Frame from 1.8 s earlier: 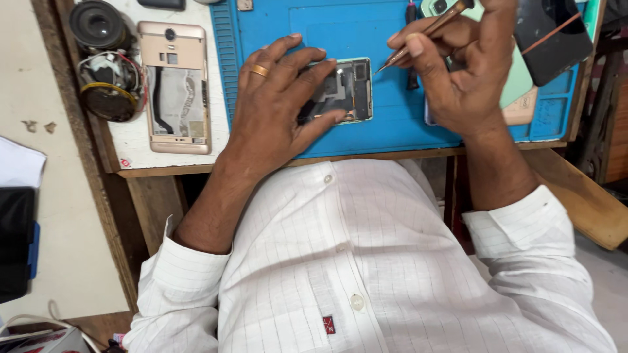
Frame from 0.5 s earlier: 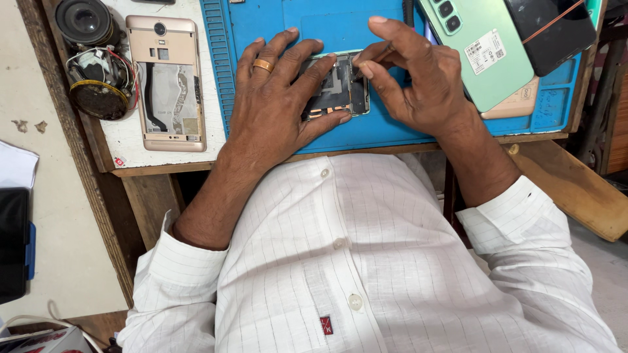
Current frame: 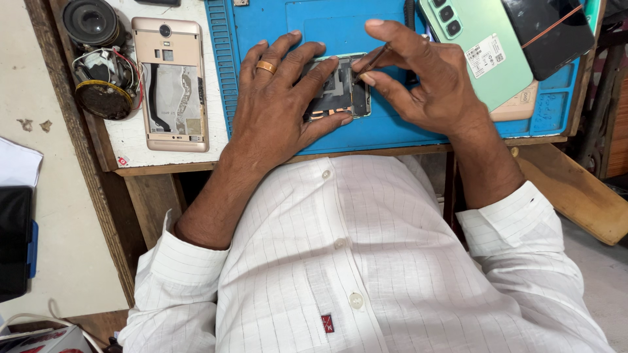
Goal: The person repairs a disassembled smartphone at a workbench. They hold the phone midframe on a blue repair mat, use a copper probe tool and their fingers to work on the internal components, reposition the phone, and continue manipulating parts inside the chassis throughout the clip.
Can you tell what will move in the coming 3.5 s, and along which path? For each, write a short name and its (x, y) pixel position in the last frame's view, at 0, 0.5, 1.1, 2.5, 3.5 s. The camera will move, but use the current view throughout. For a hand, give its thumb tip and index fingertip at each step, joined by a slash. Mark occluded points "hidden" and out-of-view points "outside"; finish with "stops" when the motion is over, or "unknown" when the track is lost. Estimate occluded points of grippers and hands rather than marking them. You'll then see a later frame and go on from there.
copper precision screwdriver: (375, 58) (371, 66) (365, 66) (364, 64) (357, 63)
left hand: (352, 124)/(333, 66) (354, 124)/(332, 67) (356, 122)/(336, 66) (328, 137)/(319, 59) (324, 136)/(315, 58)
right hand: (367, 75)/(376, 29) (362, 83)/(371, 42) (350, 81)/(361, 42) (353, 78)/(363, 44) (341, 73)/(355, 37)

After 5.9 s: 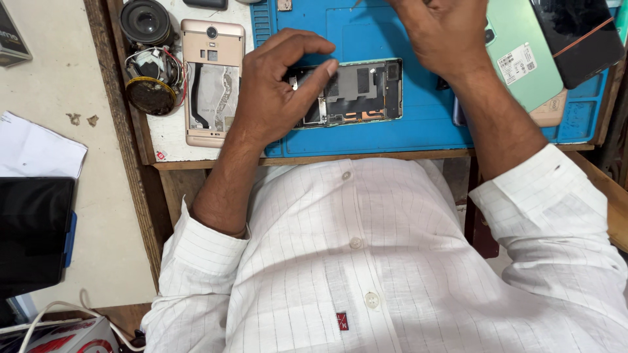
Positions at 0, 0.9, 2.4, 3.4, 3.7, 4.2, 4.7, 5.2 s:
copper precision screwdriver: hidden (365, 34) (370, 50) (439, 79) (434, 80) (426, 83) (417, 89) (412, 90)
left hand: (333, 67)/(329, 51) (337, 70)/(328, 68) (332, 68)/(322, 71) (332, 83)/(323, 71) (335, 84)/(325, 70) stops

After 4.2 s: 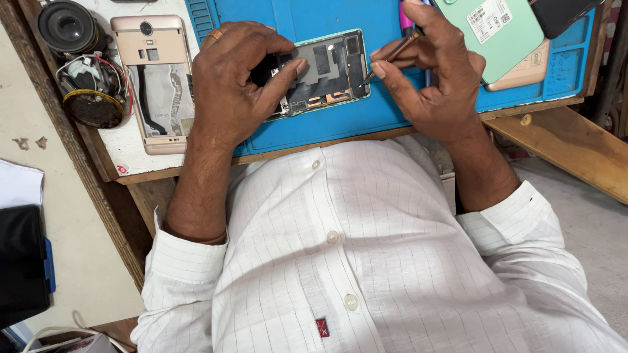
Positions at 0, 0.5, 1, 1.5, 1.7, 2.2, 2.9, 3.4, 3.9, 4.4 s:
copper precision screwdriver: (394, 52) (385, 61) (380, 62) (379, 62) (373, 60) (373, 69) (378, 69) (372, 57) (381, 59) (389, 57)
left hand: (303, 64)/(286, 53) (303, 63)/(286, 53) (303, 62)/(286, 52) (326, 114)/(312, 57) (325, 105)/(310, 49) (329, 105)/(308, 39) (334, 103)/(310, 26) (331, 107)/(307, 28) (329, 108)/(305, 30) (303, 50)/(277, 36)
right hand: (380, 60)/(412, 11) (373, 75)/(392, 29) (362, 81)/(379, 37) (366, 78)/(379, 40) (354, 74)/(371, 34) (356, 80)/(374, 41) (366, 77)/(378, 44) (350, 62)/(371, 27) (367, 67)/(385, 26) (369, 60)/(390, 31)

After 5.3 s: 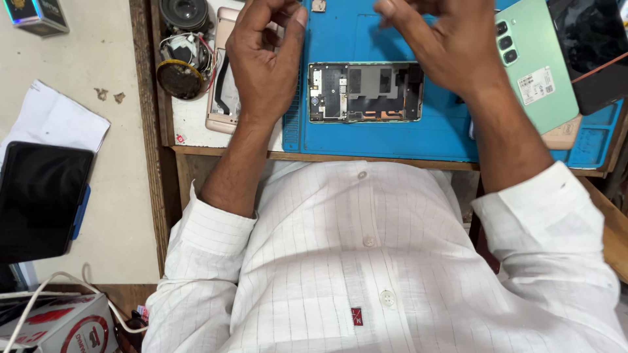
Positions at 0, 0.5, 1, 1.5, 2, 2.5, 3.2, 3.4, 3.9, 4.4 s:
copper precision screwdriver: (385, 20) (375, 13) (366, 7) (393, 45) (406, 47) (447, 81) (459, 68) (432, 82) (424, 86) (413, 89)
left hand: (302, 14)/(301, 0) (306, 4)/outside (321, 28)/(324, 9) (367, 81)/(351, 67) (363, 75)/(352, 75) (346, 68)/(330, 75) (376, 100)/(362, 103) stops

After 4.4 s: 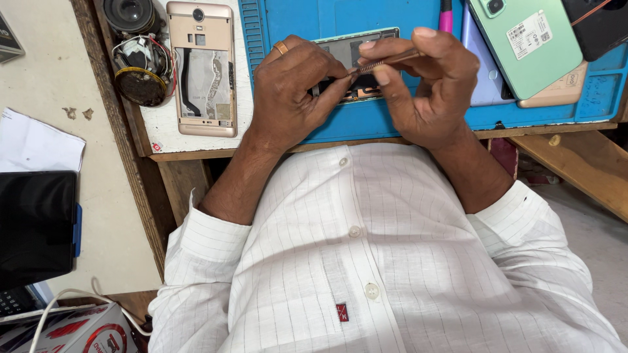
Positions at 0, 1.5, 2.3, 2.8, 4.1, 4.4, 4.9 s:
copper precision screwdriver: (388, 61) (399, 10) (397, 5) (400, 4) (387, 8) (373, 16) (373, 12)
left hand: (354, 77)/(341, 77) (355, 79)/(338, 64) (354, 78)/(337, 63) (369, 125)/(349, 53) (359, 115)/(347, 39) stops
right hand: (377, 74)/(417, 33) (401, 12)/outside (397, 15)/outside (394, 18)/(402, 7) (380, 27)/(383, 10) (359, 24)/outside (366, 30)/(375, 4)

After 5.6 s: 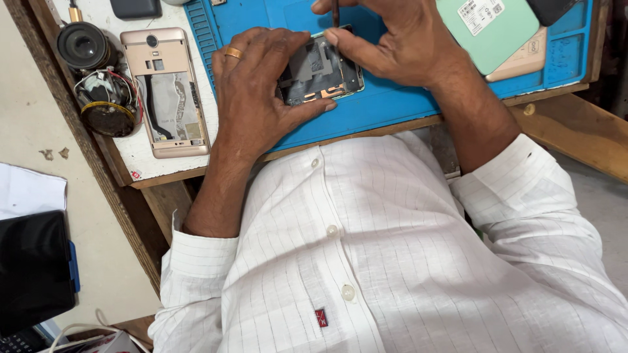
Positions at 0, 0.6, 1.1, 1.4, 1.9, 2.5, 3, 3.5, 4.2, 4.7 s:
copper precision screwdriver: (336, 14) (342, 10) (347, 2) (351, 3) outside (354, 4) outside (356, 8) outside outside
small metal bracket: (218, 2) (218, 2) (218, 2) (218, 2) (218, 2) (218, 2) (218, 2) (218, 2) outside outside
left hand: (333, 112)/(306, 41) (335, 113)/(308, 41) (337, 111)/(310, 40) (338, 105)/(309, 57) (125, 47)/(183, 21) (121, 48)/(182, 19) (126, 43)/(184, 15) (212, 12)/outside outside outside
right hand: (340, 31)/(337, 11) (342, 22)/(348, 4) (345, 15)/(356, 6) (338, 18)/outside (333, 16)/outside (354, 19)/outside (352, 13)/outside (340, 15)/outside outside outside

